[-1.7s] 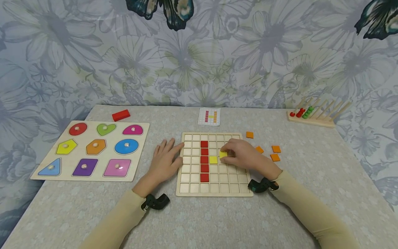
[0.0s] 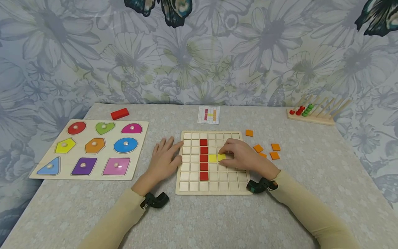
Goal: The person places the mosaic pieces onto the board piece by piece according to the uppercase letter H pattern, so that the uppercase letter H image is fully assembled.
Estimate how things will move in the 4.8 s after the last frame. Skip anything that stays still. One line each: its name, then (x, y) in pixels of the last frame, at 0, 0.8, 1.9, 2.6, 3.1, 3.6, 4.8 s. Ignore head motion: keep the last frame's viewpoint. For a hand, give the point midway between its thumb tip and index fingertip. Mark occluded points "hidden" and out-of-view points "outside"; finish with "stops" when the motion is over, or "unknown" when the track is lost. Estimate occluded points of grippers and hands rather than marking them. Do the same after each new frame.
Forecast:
orange square mosaic tile: (249, 133) (249, 133) (250, 132) (250, 133) (249, 133) (250, 133) (238, 138)
right hand: (214, 159) (216, 157) (244, 132) (245, 134) (245, 134) (244, 134) (232, 139)

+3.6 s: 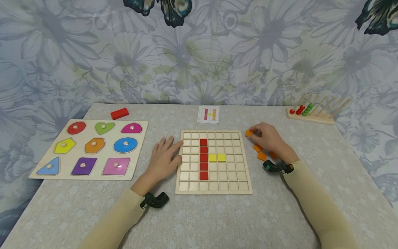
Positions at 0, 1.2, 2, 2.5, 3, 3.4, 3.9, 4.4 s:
orange square mosaic tile: (249, 133) (237, 138) (232, 140) (230, 140) stops
right hand: (244, 134) (232, 139) (226, 140) (224, 141) stops

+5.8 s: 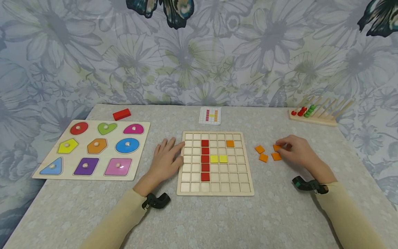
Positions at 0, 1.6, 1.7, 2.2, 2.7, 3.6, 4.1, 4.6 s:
orange square mosaic tile: (277, 147) (277, 148) (277, 148) (277, 147) (272, 145) (239, 147) (231, 149) (231, 150)
right hand: (272, 148) (271, 149) (271, 150) (271, 149) (266, 147) (232, 148) (224, 151) (223, 152)

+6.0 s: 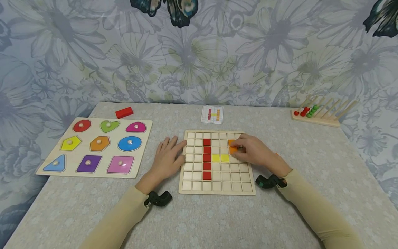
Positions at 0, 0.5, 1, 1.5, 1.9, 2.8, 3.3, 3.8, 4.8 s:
right hand: (226, 151) (226, 150) (227, 150) (227, 150) (237, 147) (263, 152) (269, 158) stops

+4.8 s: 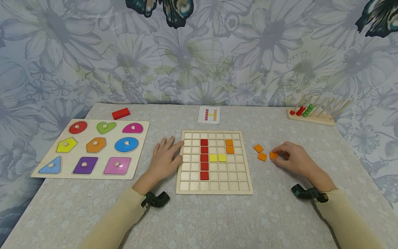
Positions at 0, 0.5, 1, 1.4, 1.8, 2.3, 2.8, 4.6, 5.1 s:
orange square mosaic tile: (274, 156) (273, 156) (273, 155) (274, 156) (274, 155) (273, 152) (255, 149) (231, 157) (231, 157)
right hand: (268, 157) (267, 156) (267, 156) (267, 156) (267, 156) (265, 154) (248, 150) (223, 158) (223, 159)

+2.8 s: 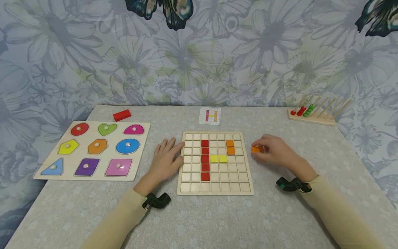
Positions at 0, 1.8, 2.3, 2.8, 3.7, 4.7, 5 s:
orange square mosaic tile: (256, 149) (232, 158) stops
right hand: (249, 151) (224, 159) (224, 159) (225, 160) (225, 160) (245, 153) (253, 151)

